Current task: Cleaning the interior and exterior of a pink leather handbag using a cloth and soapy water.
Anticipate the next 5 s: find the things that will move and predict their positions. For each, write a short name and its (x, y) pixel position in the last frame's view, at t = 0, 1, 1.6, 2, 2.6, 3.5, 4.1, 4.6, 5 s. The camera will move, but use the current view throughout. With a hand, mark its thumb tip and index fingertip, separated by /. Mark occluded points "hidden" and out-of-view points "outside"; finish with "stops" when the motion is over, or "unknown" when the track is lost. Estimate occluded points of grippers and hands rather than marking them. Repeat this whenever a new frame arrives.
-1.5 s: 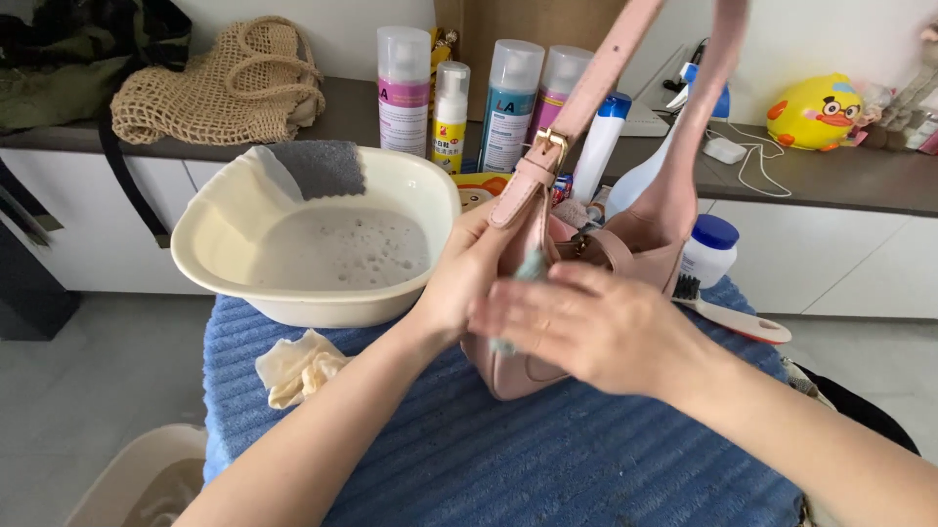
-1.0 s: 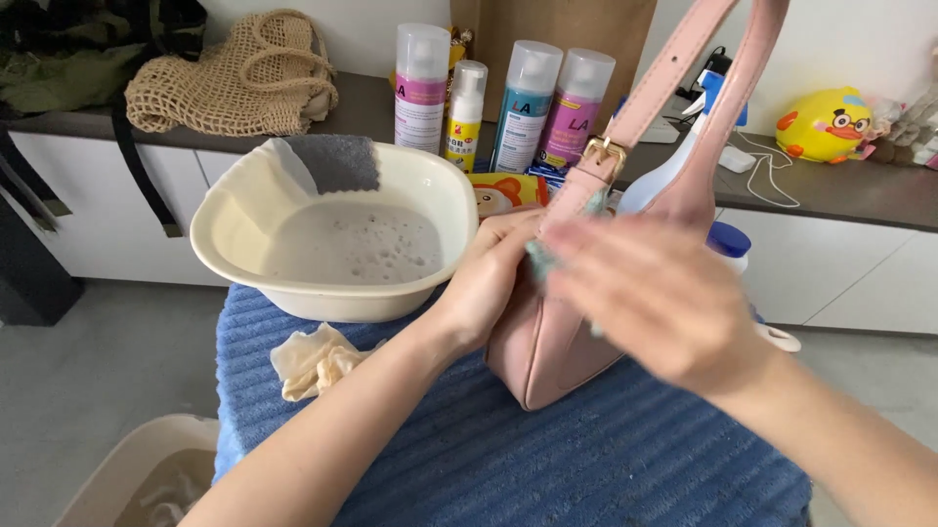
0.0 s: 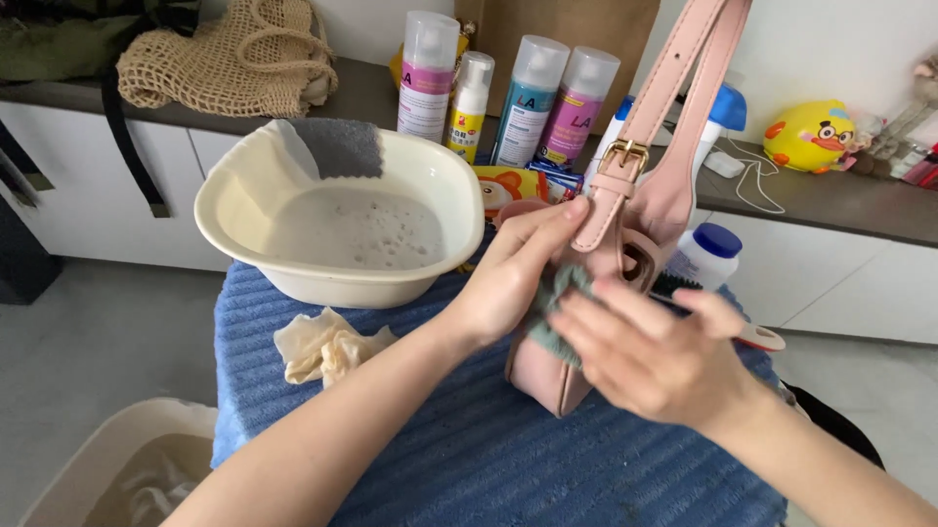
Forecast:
pink leather handbag: (604, 271) (586, 308) (598, 307) (600, 307) (600, 254) (653, 335) (697, 327) (653, 334) (632, 402)
green cleaning cloth: (560, 310) (612, 296) (648, 310) (646, 309) (597, 327) (587, 461) (677, 502) (771, 298) (747, 313)
left hand: (580, 207)/(602, 241) (574, 198)/(599, 241) (570, 201)/(587, 267) (579, 206)/(596, 258) (618, 217)/(615, 230) (596, 174)/(604, 207) (471, 158)/(506, 171) (484, 160)/(526, 184) (663, 236)/(674, 298)
right hand: (573, 350)/(549, 323) (612, 331)/(610, 287) (616, 382)/(646, 304) (625, 365)/(639, 304) (575, 416)/(600, 308) outside/(575, 499) (726, 475)/(745, 410) (835, 273)/(788, 213) (841, 209)/(720, 210)

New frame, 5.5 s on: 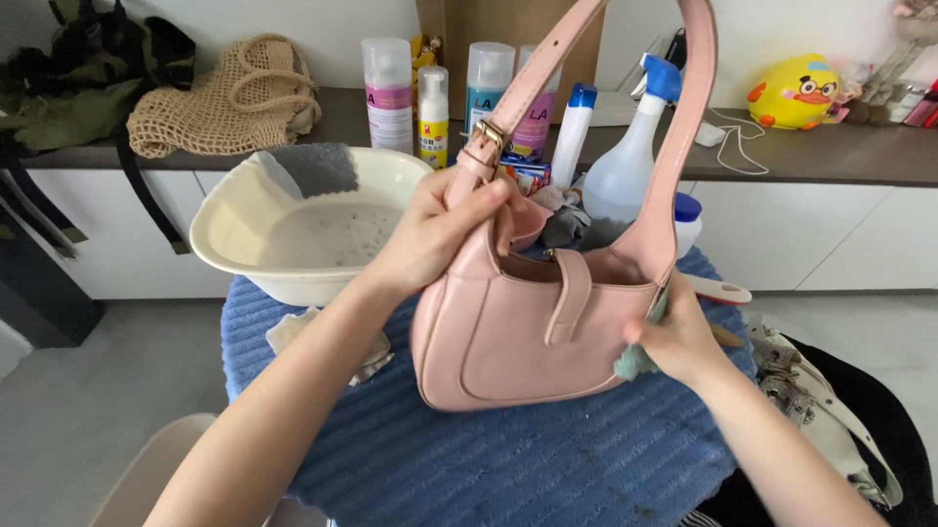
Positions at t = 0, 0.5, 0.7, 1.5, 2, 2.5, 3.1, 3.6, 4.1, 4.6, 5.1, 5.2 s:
pink leather handbag: (539, 325) (551, 324) (560, 311) (540, 299) (541, 303) (535, 303) (532, 312) (531, 305) (539, 291) (556, 299) (549, 301) (548, 297)
green cleaning cloth: (642, 344) (656, 332) (649, 273) (603, 210) (609, 213) (596, 206) (635, 176) (657, 85) (628, 57) (638, 118) (615, 128) (616, 131)
left hand: (505, 183)/(519, 211) (522, 189)/(514, 206) (512, 192)/(508, 209) (524, 207)/(511, 213) (531, 220)/(520, 218) (527, 231)/(527, 212) (527, 234)/(526, 220) (522, 233)/(510, 234) (521, 224)/(518, 195) (663, 70)/outside (591, 102)/(607, 34) (565, 79)/(574, 67)
right hand: (607, 339)/(612, 256) (619, 290)/(628, 237) (607, 188)/(621, 190) (599, 194)/(596, 167) (604, 204)/(617, 154) (608, 158)/(625, 193) (647, 131)/(642, 132) (639, 29)/(674, 10) (661, 13)/outside (618, 56)/outside (624, 93)/(600, 136) (617, 89)/(598, 133)

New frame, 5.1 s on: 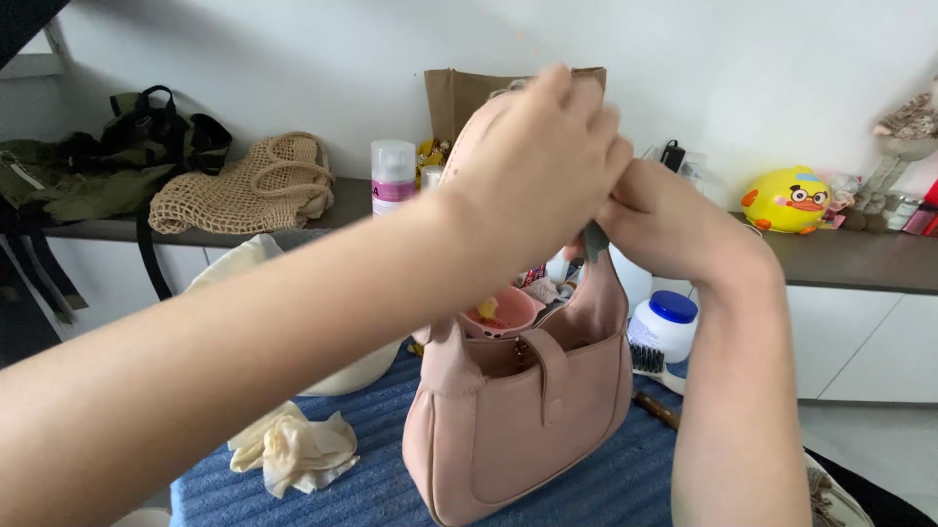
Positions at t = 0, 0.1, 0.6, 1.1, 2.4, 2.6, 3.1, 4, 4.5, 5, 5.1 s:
green cleaning cloth: (594, 237) (595, 239) (583, 214) (515, 166) (523, 208) (531, 177) (528, 221) (440, 297) (453, 284) (475, 269) (469, 275)
left hand: (570, 211)/(583, 151) (544, 189)/(553, 178) (551, 145)/(558, 170) (455, 143)/(502, 142) (470, 215)/(452, 222) (519, 182)/(465, 208) (492, 236)/(490, 209) (431, 279)/(458, 253) (441, 301)/(444, 242) (465, 294)/(448, 266) (468, 301)/(456, 265)
right hand: (600, 205)/(578, 244) (592, 201)/(577, 241) (614, 248)/(593, 234) (612, 253)/(619, 255) (630, 156)/(631, 130) (637, 130)/(625, 103) (632, 108)/(625, 99) (635, 106)/(630, 106) (633, 108)/(636, 97) (630, 105)/(646, 107) (634, 102)/(650, 133)

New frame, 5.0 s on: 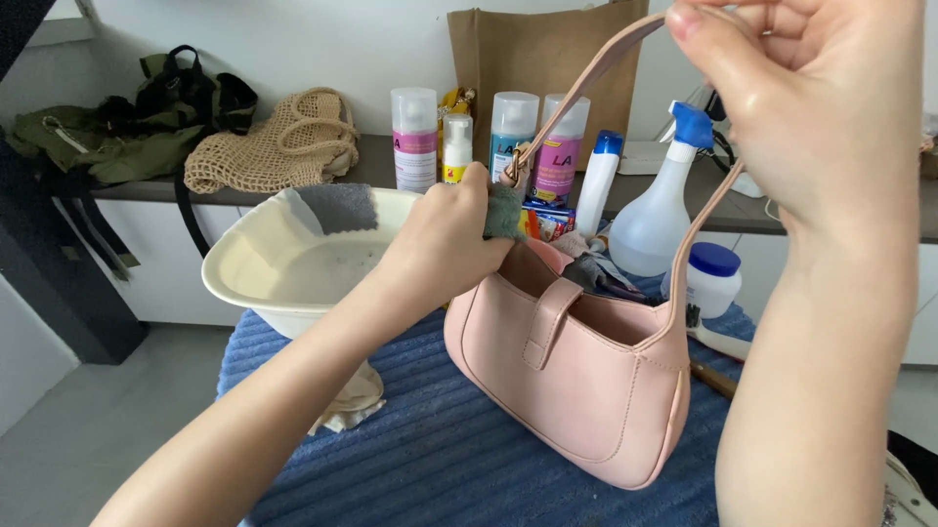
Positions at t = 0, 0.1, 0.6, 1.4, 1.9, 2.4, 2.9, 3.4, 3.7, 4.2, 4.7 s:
pink leather handbag: (566, 373) (566, 374) (570, 377) (546, 379) (539, 380) (542, 364) (545, 361) (525, 370) (517, 367) (514, 366) (518, 373)
green cleaning cloth: (503, 214) (497, 221) (461, 201) (522, 245) (521, 245) (504, 231) (508, 230) (520, 227) (520, 247) (486, 288) (503, 299)
left hand: (492, 240)/(475, 211) (496, 248)/(483, 211) (445, 210)/(450, 216) (503, 249)/(520, 245) (497, 270)/(505, 268) (493, 265)/(474, 255) (500, 255)/(514, 215) (486, 248)/(470, 257) (456, 245)/(448, 265) (451, 246)/(442, 265) (458, 261)/(446, 274)
right hand: (683, 8)/(703, 8) (688, 5)/(705, 43) (697, 6)/(716, 28) (681, 15)/(695, 51) (676, 18)/(705, 111) (634, 64)/(687, 112) (478, 258)/(484, 222) (500, 235)/(506, 208) (526, 266)/(511, 232) (491, 250)/(468, 255) (505, 298)/(514, 270)

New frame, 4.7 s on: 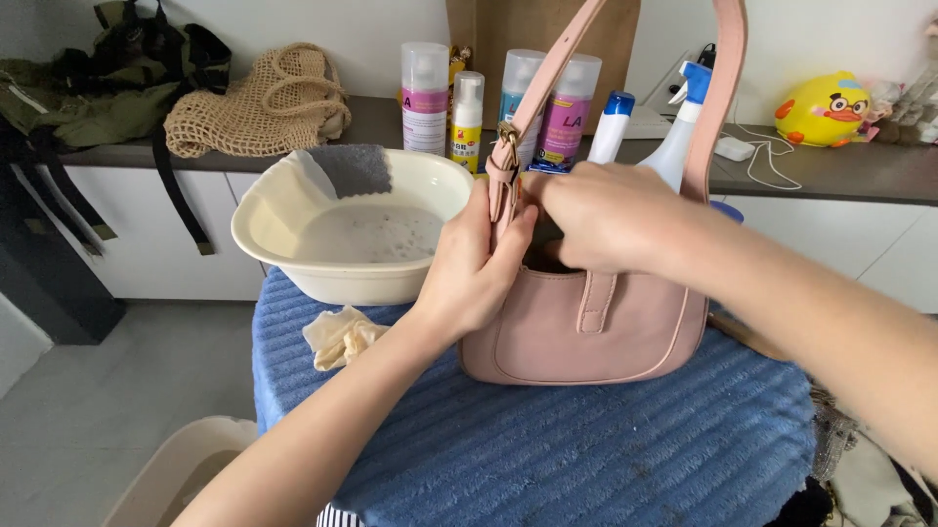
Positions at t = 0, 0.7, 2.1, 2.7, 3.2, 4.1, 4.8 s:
pink leather handbag: (586, 315) (579, 319) (578, 325) (565, 325) (566, 324) (568, 315) (567, 313)
green cleaning cloth: (548, 252) (605, 238) (637, 275) (598, 310) (592, 306) (612, 321) (640, 282)
left hand: (527, 211)/(508, 226) (551, 216)/(528, 226) (534, 214)/(523, 220) (531, 210)/(522, 215) (529, 214)/(515, 216) (527, 211)/(504, 222) (524, 214)/(511, 210)
right hand: (553, 251)/(557, 224) (653, 219)/(640, 225) (640, 294)/(572, 258) (625, 352)/(590, 285) (644, 306)/(600, 303) (629, 348)/(642, 344) (632, 262)/(629, 257)

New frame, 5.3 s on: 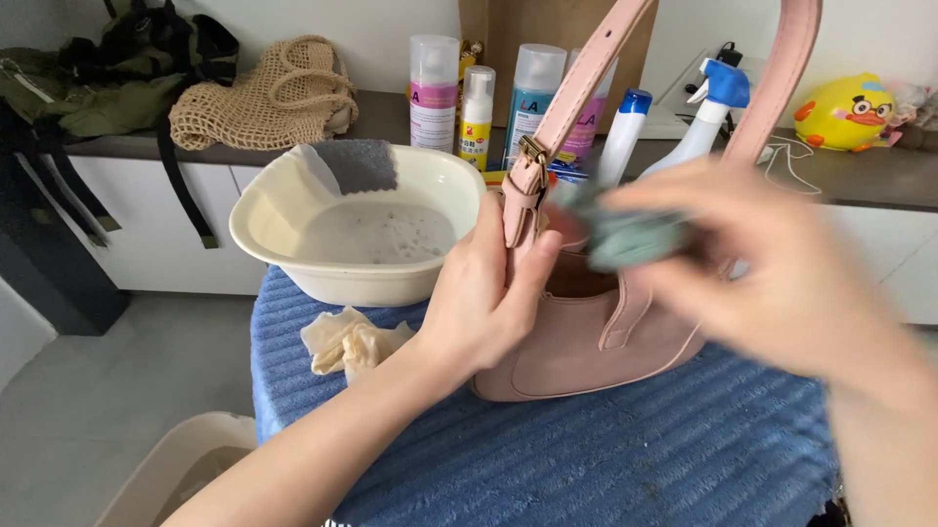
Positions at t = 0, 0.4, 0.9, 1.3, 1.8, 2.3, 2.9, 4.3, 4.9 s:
pink leather handbag: (589, 334) (581, 347) (591, 350) (600, 344) (579, 339) (568, 377) (646, 295) (721, 333) (736, 334)
green cleaning cloth: (627, 234) (586, 301) (642, 329) (609, 261) (598, 278) (624, 318) (614, 345) hidden hidden
left hand: (543, 236)/(527, 232) (548, 241)/(530, 242) (560, 257)/(532, 251) (552, 251)/(532, 250) (545, 227)/(523, 228) (653, 244)/(584, 248) (702, 178)/(617, 211) (566, 111)/(585, 136) (833, 195)/(770, 88)
right hand: (634, 268)/(620, 203) (567, 333)/(562, 313) (660, 351)/(617, 329) (581, 267)/(567, 249) (584, 296)/(558, 261) (589, 406)/(541, 346) outside/(523, 417) (781, 324)/(762, 323) (781, 345)/(778, 335)

